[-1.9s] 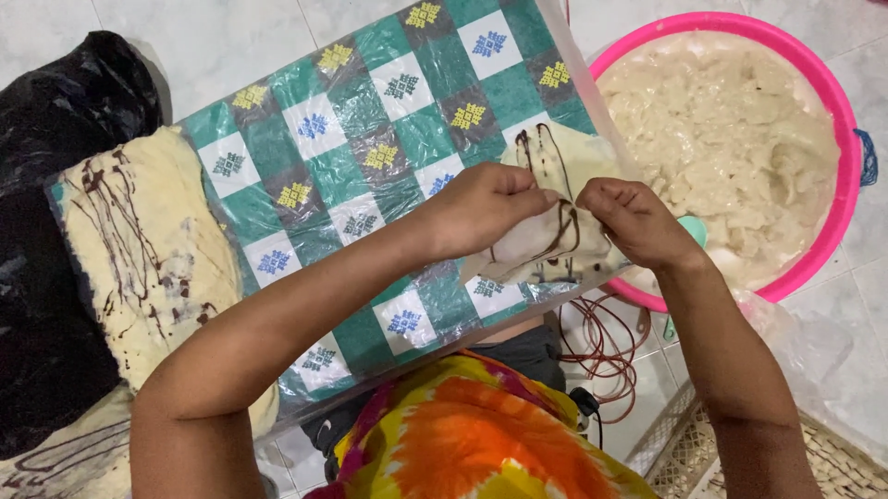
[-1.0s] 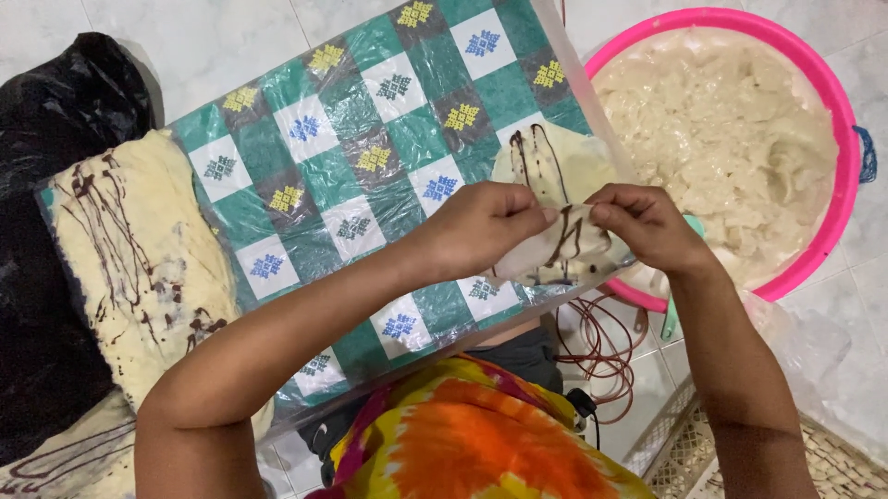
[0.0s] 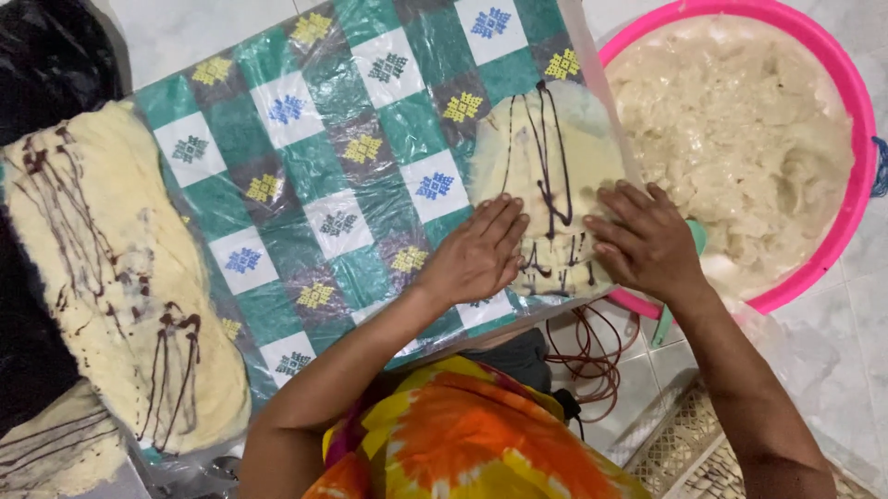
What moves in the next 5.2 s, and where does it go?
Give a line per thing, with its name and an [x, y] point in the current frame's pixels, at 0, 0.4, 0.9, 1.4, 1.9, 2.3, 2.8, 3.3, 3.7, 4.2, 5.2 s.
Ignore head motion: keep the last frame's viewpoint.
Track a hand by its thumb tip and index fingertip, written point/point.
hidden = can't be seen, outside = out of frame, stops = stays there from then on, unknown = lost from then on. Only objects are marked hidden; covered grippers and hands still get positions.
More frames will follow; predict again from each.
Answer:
chocolate-drizzled crepe: [75, 197] [75, 197] [75, 197] [98, 227] [118, 309] [455, 255] [543, 132] [534, 137] stops
chocolate-drizzled crepe: hidden hidden hidden hidden [63, 208] [63, 208] [63, 208] [63, 208] [63, 208] [36, 206] [19, 224]
left hand: [528, 260]/[532, 217] [353, 271]/[346, 228] [94, 172]/[97, 168] [71, 185]/[68, 185] [82, 305]/[69, 279] [401, 211]/[407, 180] [536, 222]/[531, 202] [116, 166]/[101, 130] [82, 155]/[79, 145] [157, 218]/[139, 197] [167, 221]/[125, 208]
right hand: [593, 246]/[581, 220] [430, 199]/[425, 201] [116, 148]/[131, 143] [107, 179]/[58, 138] [189, 278]/[176, 274] [492, 189]/[488, 191] [586, 200]/[578, 179] [274, 164]/[269, 146] [114, 123]/[134, 117] [150, 129]/[189, 130] [126, 187]/[137, 172]

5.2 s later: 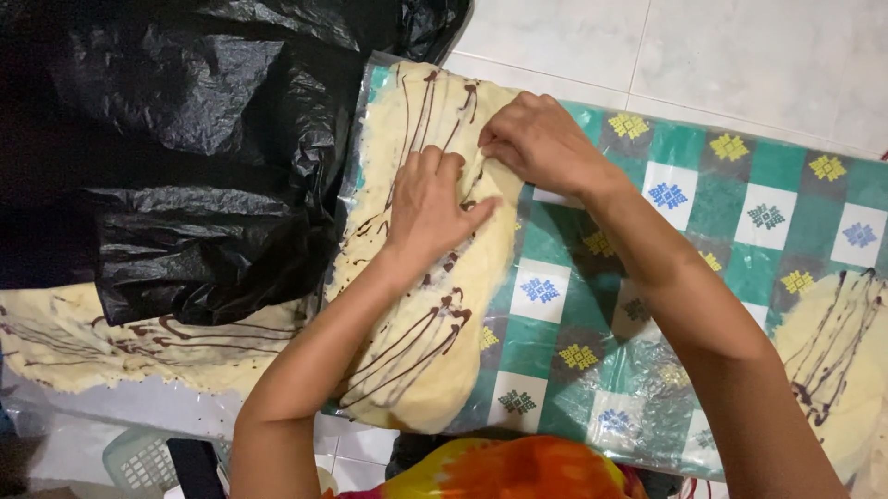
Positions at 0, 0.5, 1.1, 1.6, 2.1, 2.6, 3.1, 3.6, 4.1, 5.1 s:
chocolate-drizzled crepe: [475, 172] [413, 91] [520, 281] [569, 401] [553, 381] [542, 366] [546, 404] [551, 449] [797, 467] [860, 324]
chocolate-drizzled crepe: hidden hidden hidden hidden hidden hidden [578, 364] [578, 364] [578, 364] [556, 356]
left hand: [491, 206]/[460, 172] [389, 92]/[381, 104] [490, 235]/[467, 230] [572, 424]/[577, 404] [544, 345]/[545, 320] [540, 307]/[541, 307] [519, 355]/[526, 351] [512, 497]/[517, 473] [792, 409]/[760, 409] [526, 297]/[531, 266]
right hand: [480, 158]/[493, 149] [413, 35]/[416, 40] [571, 175]/[568, 174] [625, 359]/[620, 352] [581, 321]/[580, 306] [553, 323]/[554, 311] [574, 364]/[572, 356] [592, 470]/[579, 457] [841, 440]/[825, 436] [601, 325]/[608, 302]

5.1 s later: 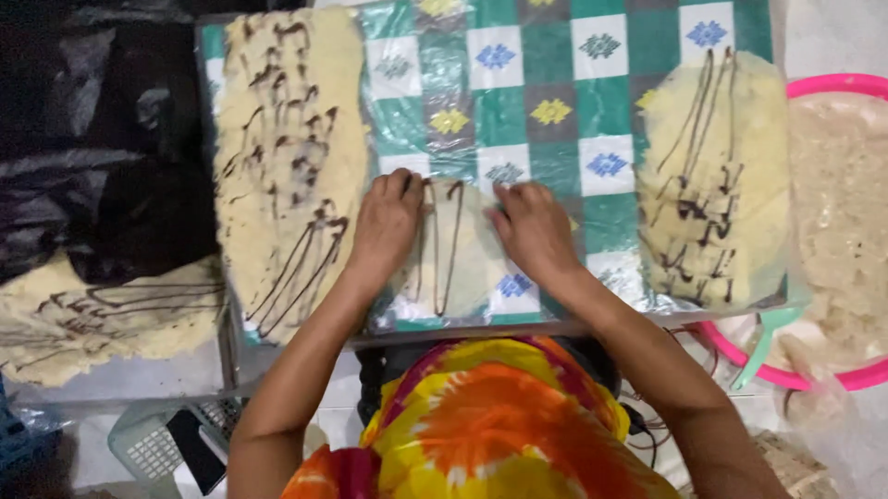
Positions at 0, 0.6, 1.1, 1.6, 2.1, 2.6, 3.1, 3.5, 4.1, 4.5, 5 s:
chocolate-drizzled crepe: [450, 249] [489, 267] [775, 26] [715, 104] [715, 104] [715, 104] [715, 104] [715, 104] [715, 104] hidden hidden
chocolate-drizzled crepe: [297, 274] [297, 274] [297, 274] [297, 274] [297, 274] [297, 274] [302, 284] [298, 295] [322, 418] [712, 40] [709, 62]
left hand: [425, 210]/[419, 179] [466, 237]/[468, 209] [726, 64]/[753, 48] [550, 231]/[556, 232] [304, 240]/[293, 207] [316, 235]/[300, 209] [309, 234]/[311, 209] [294, 274]/[292, 270] [316, 373]/[313, 388] [664, 12]/[628, 38] [615, 169]/[636, 129]
right hand: [492, 212]/[497, 191] [533, 232]/[532, 219] [842, 72]/[835, 80] [688, 153]/[673, 155] [328, 237]/[325, 214] [347, 241]/[358, 225] [344, 244]/[354, 236] [367, 266]/[357, 255] [390, 373]/[398, 383] [749, 43]/[741, 52] [718, 173]/[731, 133]

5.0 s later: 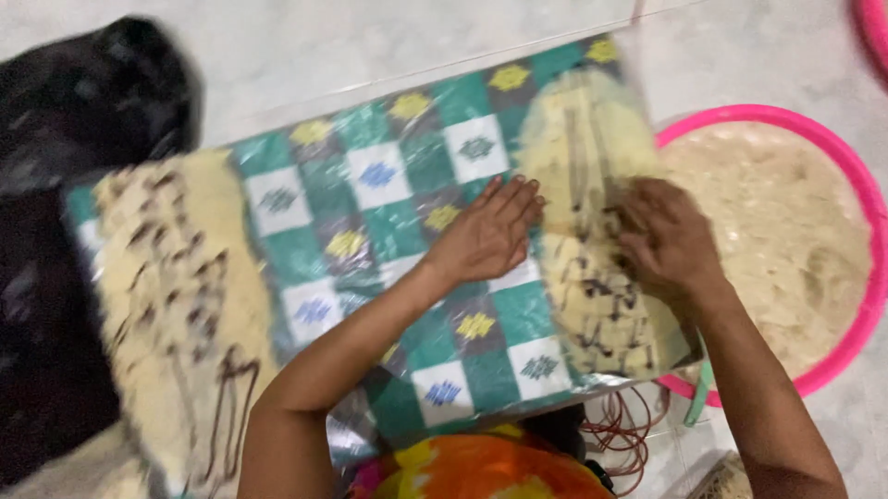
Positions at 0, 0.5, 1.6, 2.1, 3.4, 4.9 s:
chocolate-drizzled crepe: [586, 144] [516, 200] [516, 200] [516, 200] hidden hidden
chocolate-drizzled crepe: [225, 421] [225, 421] [236, 410] [247, 432] [585, 109] [600, 101]
left hand: [529, 241]/[539, 202] [201, 360]/[178, 331] [239, 352]/[223, 332] [221, 467]/[222, 458] [546, 192]/[546, 179] [359, 425]/[362, 414]
right hand: [622, 236]/[625, 198] [259, 352]/[256, 325] [265, 342]/[270, 330] [308, 402]/[299, 391] [614, 184]/[612, 164] [557, 146]/[553, 157]

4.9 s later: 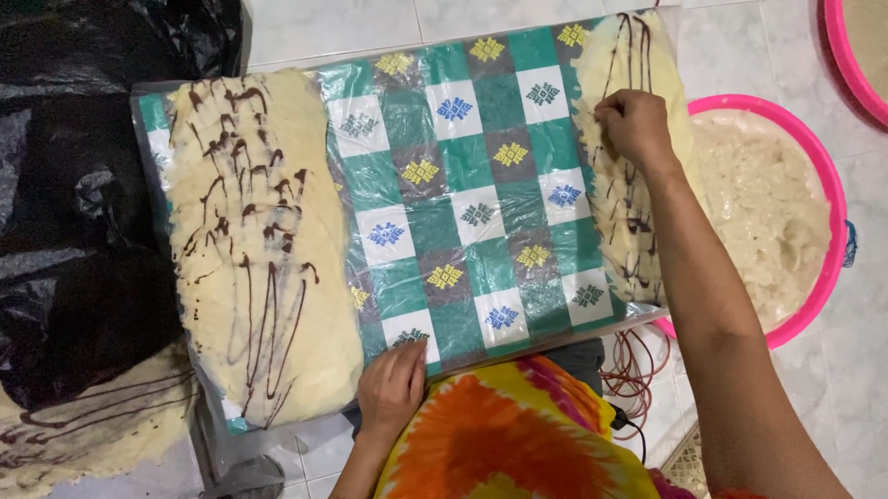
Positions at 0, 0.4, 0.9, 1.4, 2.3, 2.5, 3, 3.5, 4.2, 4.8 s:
chocolate-drizzled crepe: [277, 335] [277, 335] [277, 335] [279, 328] [353, 451] [488, 380] [562, 267] [554, 273] stops
left hand: [419, 355]/[423, 344] [414, 370]/[417, 347] [267, 266]/[254, 247] [283, 248]/[273, 227] [307, 419]/[318, 429] [432, 328]/[427, 338] [524, 335]/[537, 315] [242, 259]/[215, 226] [256, 231]/[249, 212] [261, 325]/[263, 317]
right hand: [601, 108]/[597, 118] [579, 125]/[589, 126] [291, 260]/[299, 249] [299, 249]/[309, 245] [406, 389]/[406, 387] [519, 306]/[515, 308] [587, 325]/[584, 306] [325, 262]/[317, 231] [264, 234]/[242, 211] [324, 284]/[329, 273]

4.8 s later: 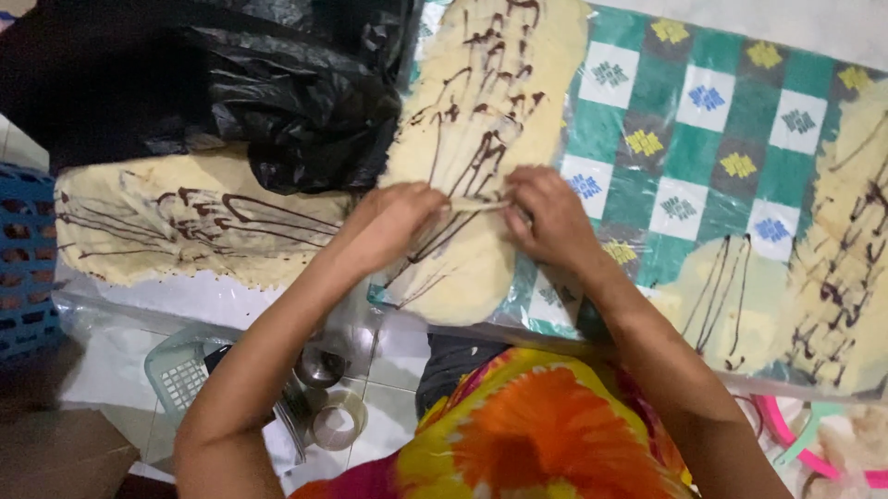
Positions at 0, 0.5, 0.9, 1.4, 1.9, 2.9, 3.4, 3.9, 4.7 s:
chocolate-drizzled crepe: [458, 222] [610, 338] [796, 233] [729, 277] [729, 277] [729, 277] [729, 277] hidden hidden
chocolate-drizzled crepe: hidden [465, 194] [465, 194] [465, 194] [446, 195] [518, 306] [851, 242] [757, 257] [734, 255]
left hand: [437, 220]/[438, 215] [592, 284]/[563, 299] [755, 244]/[744, 237] [618, 312]/[627, 279] [459, 144]/[452, 124] [487, 290]/[486, 286] [803, 222]/[781, 221] [654, 355]/[671, 312] [462, 137]/[453, 125]
right hand: [500, 211]/[506, 204] [645, 317]/[644, 305] [822, 264]/[822, 264] [699, 333]/[679, 310] [475, 147]/[482, 144] [542, 313]/[537, 310] [856, 243]/[845, 247] [771, 333]/[751, 306] [485, 129]/[494, 106]

